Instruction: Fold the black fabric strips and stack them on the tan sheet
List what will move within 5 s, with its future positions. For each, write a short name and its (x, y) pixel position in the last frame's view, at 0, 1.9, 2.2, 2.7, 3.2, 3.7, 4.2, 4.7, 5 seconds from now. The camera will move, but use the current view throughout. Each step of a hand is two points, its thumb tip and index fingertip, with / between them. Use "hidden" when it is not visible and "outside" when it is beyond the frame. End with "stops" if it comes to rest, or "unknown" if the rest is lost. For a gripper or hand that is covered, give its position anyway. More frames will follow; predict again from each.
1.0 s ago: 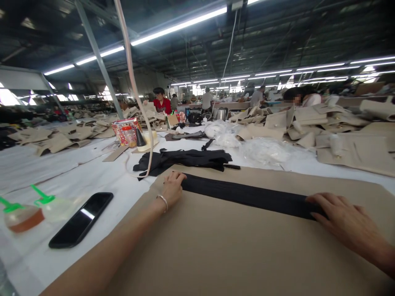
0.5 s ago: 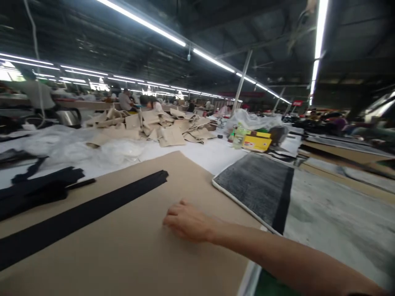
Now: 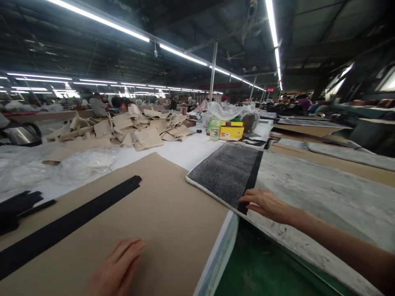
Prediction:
black fabric strip: (252, 179) hidden hidden hidden hidden hidden outside hidden hidden
left hand: (135, 259)/(146, 248) (237, 222)/(245, 214) unknown

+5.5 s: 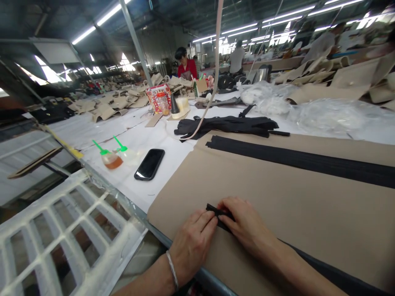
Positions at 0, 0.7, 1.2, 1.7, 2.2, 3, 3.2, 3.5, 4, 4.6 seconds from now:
black fabric strip: (296, 253) (291, 249) (287, 249) (284, 246) (280, 243) (324, 264) (330, 267) (339, 271) (357, 279) outside
left hand: (211, 229)/(221, 219) (207, 228)/(214, 216) (207, 226)/(214, 216) (204, 224)/(212, 215) (203, 223)/(211, 214) (206, 220)/(218, 212) (210, 221)/(221, 212) (213, 223)/(226, 214) (219, 227)/(232, 218) (248, 237)/(259, 225)
right hand: (223, 215)/(219, 214) (222, 213)/(213, 211) (224, 216)/(213, 215) (224, 220)/(213, 214) (224, 221)/(208, 209) (236, 226)/(229, 225) (240, 229)/(232, 226) (249, 234)/(240, 231) (274, 246)/(259, 244) (295, 259)/(280, 255)

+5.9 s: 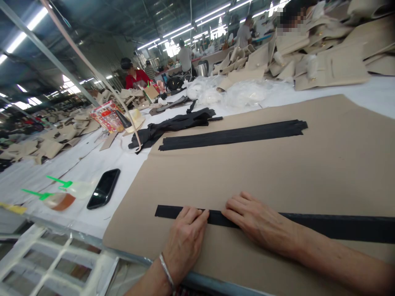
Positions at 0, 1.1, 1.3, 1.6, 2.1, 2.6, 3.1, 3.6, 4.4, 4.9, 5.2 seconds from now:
black fabric strip: (290, 220) (283, 223) (277, 225) (274, 226) (284, 229) (284, 229) (285, 229) (276, 227) (277, 230) (282, 232) (286, 237)
left hand: (204, 221)/(213, 212) (214, 227)/(224, 213) (218, 228)/(227, 213) (224, 228)/(235, 215) (267, 225)/(283, 221) (268, 228)/(280, 226) (263, 229)/(283, 219) (261, 230)/(292, 220) (295, 238)/(319, 227) (291, 238)/(333, 230) (309, 240)/(337, 239)
right hand: (234, 216)/(227, 220) (270, 224)/(263, 228) (281, 226)/(274, 231) (299, 228)/(291, 232) (305, 226)/(303, 234) (309, 230)/(306, 236) (322, 232)/(309, 233) (340, 236)/(320, 233) (357, 241)/(337, 237) outside/(375, 245) outside

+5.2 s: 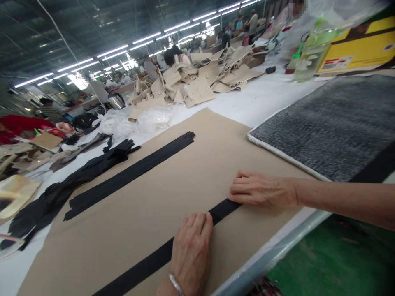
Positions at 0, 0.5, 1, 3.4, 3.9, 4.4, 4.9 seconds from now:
black fabric strip: (182, 243) (191, 239) (198, 231) (151, 259) (154, 259) (129, 188) (133, 173)
left hand: (198, 232)/(212, 217) (204, 226)/(220, 206) (206, 227)/(221, 208) outside outside (62, 224)/(66, 220) (78, 206)/(81, 201)
right hand: (240, 199)/(234, 201) (255, 190)/(247, 192) (268, 182)/(257, 184) unknown

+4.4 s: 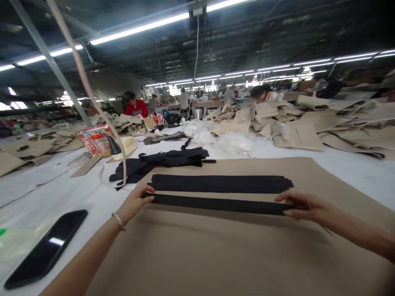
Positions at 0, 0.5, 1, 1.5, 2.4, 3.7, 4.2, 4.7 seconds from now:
black fabric strip: (216, 204) (211, 185) hidden hidden hidden hidden hidden hidden
left hand: (155, 196)/(155, 193) (160, 185)/(163, 181) unknown
right hand: (287, 212)/(278, 204) (266, 188)/(259, 181) (358, 261)/(338, 248) unknown

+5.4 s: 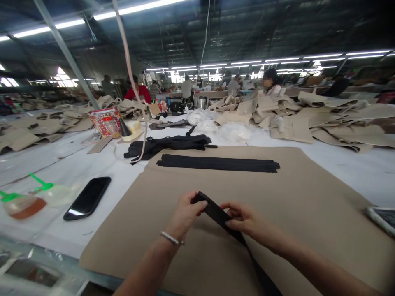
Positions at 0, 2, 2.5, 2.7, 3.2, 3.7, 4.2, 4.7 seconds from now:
black fabric strip: (241, 238) hidden hidden hidden (214, 232) (217, 229) (213, 227) (213, 227)

